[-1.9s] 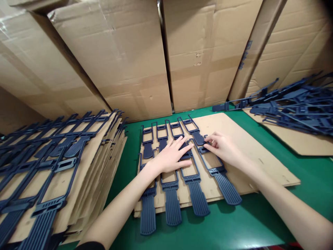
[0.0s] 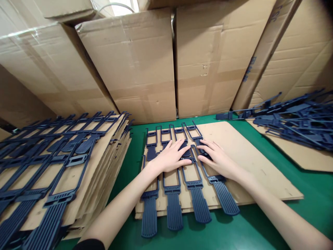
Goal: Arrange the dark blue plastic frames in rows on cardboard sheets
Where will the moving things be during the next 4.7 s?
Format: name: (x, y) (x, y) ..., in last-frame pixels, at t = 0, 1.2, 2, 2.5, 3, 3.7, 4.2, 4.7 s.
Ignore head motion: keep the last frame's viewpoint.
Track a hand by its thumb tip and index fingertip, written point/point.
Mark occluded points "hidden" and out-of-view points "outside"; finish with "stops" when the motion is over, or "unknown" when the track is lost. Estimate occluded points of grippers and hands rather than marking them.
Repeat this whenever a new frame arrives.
short dark blue plastic frame: hidden hidden hidden hidden hidden hidden (299, 136) (292, 125)
left hand: (193, 164)/(192, 147) (184, 154)/(193, 149) (166, 148)/(163, 141) (167, 147)/(165, 142) (169, 147)/(165, 129) (200, 177)/(208, 160) (196, 173)/(202, 159) (194, 170)/(199, 158)
right hand: (199, 156)/(197, 149) (209, 151)/(207, 144) (210, 154)/(209, 150) (211, 154)/(209, 150) (217, 149)/(215, 145) (287, 140)/(303, 135) (306, 136)/(298, 130) (298, 109)/(302, 111)

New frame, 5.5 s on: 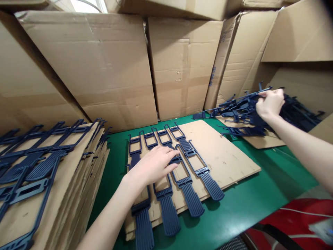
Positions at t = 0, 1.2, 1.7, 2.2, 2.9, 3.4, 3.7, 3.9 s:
short dark blue plastic frame: (264, 97) (203, 143) (202, 142) (203, 140) (195, 138) (196, 135) stops
left hand: (178, 164)/(180, 154) (175, 159)/(180, 148) (192, 141)/(182, 129) unknown
right hand: (256, 99)/(254, 97) (205, 137)/(201, 136) (199, 146)/(196, 144) (202, 141)/(201, 143) (198, 149)/(191, 141) (225, 132)/(225, 125) (230, 133)/(228, 132) (228, 132)/(226, 129)

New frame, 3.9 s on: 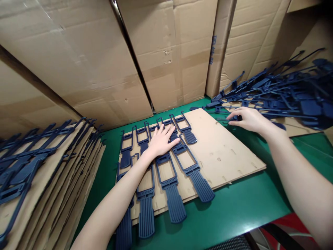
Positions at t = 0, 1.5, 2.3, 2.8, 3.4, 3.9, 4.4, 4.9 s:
long dark blue plastic frame: (251, 122) (215, 162) (214, 164) (215, 164) (217, 170) (217, 176) (207, 163) (207, 161)
right hand: (229, 121)/(227, 118) (192, 146)/(187, 137) (195, 139)/(191, 137) (196, 140)/(192, 138) (197, 141)/(190, 135) (193, 147)/(187, 145) (197, 138)/(194, 136) (198, 136)/(198, 135)

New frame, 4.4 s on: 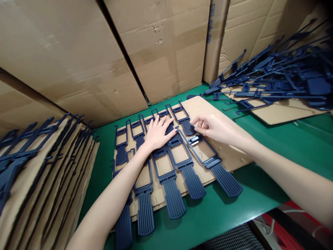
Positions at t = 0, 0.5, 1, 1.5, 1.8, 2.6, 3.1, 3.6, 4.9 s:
right hand: (195, 128)/(192, 126) (196, 126)/(196, 125) (187, 136)/(185, 133) (191, 133)/(189, 131) (190, 135)/(186, 133) (188, 138)/(185, 136) (187, 135)/(184, 131) (186, 136)/(182, 132) (184, 135)/(182, 125)

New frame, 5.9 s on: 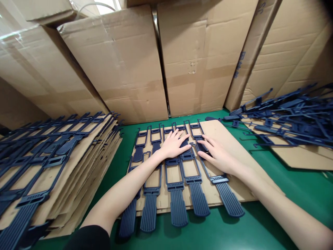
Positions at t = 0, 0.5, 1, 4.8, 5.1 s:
right hand: (199, 152)/(197, 143) (199, 152)/(198, 142) (199, 151)/(197, 142) (223, 139)/(226, 142) (223, 145)/(227, 146)

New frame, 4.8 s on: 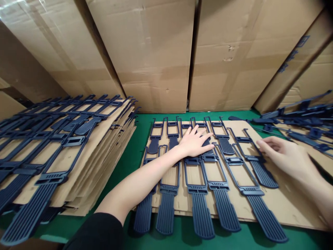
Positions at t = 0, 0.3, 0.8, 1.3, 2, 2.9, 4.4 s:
short dark blue plastic frame: (253, 158) (254, 157) (248, 142) (244, 139) (244, 135) stops
long dark blue plastic frame: hidden hidden hidden hidden (323, 146) (307, 128) (325, 207)
right hand: (255, 144)/(257, 147) (255, 150)/(257, 151) (248, 150)/(249, 141) (248, 149)/(247, 144) (302, 146)/(311, 142) (311, 130)/(307, 120) outside

